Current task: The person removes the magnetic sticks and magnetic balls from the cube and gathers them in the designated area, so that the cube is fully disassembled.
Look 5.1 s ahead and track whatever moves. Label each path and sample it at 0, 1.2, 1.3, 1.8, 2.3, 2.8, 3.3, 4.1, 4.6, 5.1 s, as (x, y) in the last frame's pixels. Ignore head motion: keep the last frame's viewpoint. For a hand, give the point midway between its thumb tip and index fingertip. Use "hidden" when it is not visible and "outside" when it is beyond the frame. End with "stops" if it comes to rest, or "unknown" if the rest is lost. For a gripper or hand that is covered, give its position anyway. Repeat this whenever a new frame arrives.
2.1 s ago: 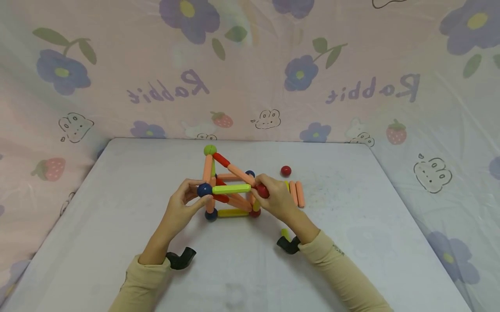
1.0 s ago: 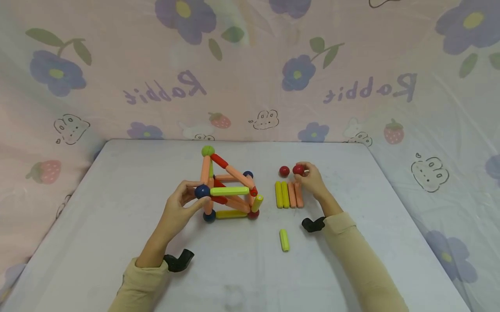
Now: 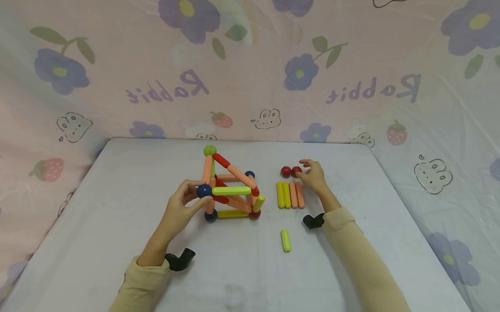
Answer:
long light green magnetic stick: (232, 191) (215, 192) (215, 192) (223, 191) (254, 190) (278, 188) (294, 186) (308, 195) stops
right hand: (300, 168) (215, 193) (215, 193) (222, 195) (247, 190) (271, 186) (292, 184) (308, 185) stops

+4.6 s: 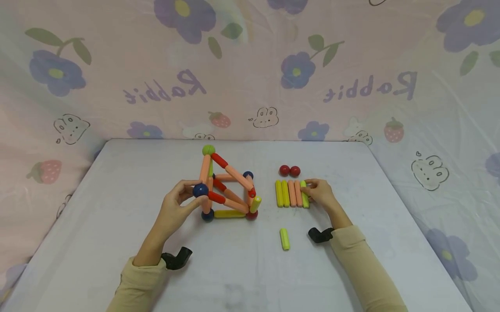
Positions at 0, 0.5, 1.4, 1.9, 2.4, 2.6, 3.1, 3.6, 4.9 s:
long yellow magnetic stick: (255, 205) (255, 205) (256, 204) (259, 202) (264, 197) (269, 198) (295, 194) (310, 194) (309, 189)
right hand: (306, 185) (306, 185) (254, 210) (256, 209) (261, 204) (267, 204) (295, 196) (312, 195) (304, 197)

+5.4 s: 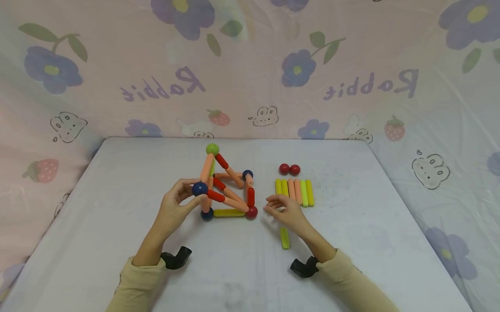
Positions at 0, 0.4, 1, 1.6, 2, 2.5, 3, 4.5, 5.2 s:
short red magnetic stick: (251, 198) (251, 197) (253, 198) (263, 200) (281, 211) (293, 235) (288, 238) stops
right hand: (268, 206) (254, 202) (253, 204) (262, 207) (282, 212) (294, 234) (290, 237) (248, 178) (256, 181)

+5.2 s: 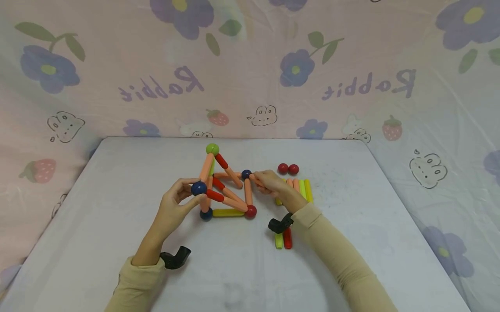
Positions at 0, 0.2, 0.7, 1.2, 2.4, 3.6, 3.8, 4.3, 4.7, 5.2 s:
long pink magnetic stick: (254, 179) (258, 178) (278, 176) (301, 183) (313, 192) stops
right hand: (256, 180) (257, 175) (279, 174) (304, 183) (316, 189) (247, 173) (235, 171) (226, 170) stops

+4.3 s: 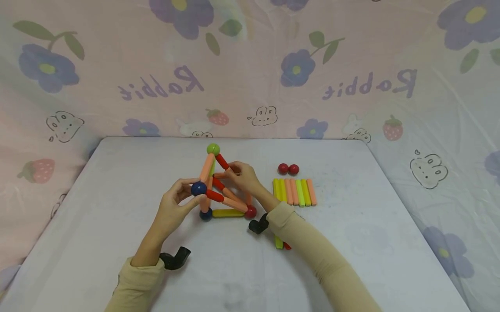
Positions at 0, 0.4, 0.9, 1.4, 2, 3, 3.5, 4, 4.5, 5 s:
long pink magnetic stick: (233, 175) (233, 173) (232, 171) (247, 176) (280, 185) (311, 187) (318, 193) stops
right hand: (226, 170) (226, 168) (223, 168) (242, 174) (277, 183) (308, 180) (318, 182) (319, 183) (296, 177) (258, 175)

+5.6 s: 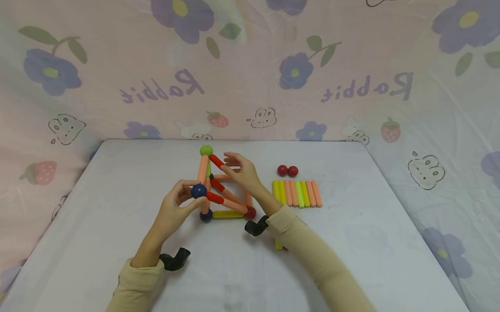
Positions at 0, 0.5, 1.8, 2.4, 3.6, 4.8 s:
short red magnetic stick: (217, 162) (218, 161) (234, 172) (265, 179) (302, 213) (294, 238)
right hand: (224, 161) (215, 159) (232, 170) (265, 178) (303, 210) (295, 235)

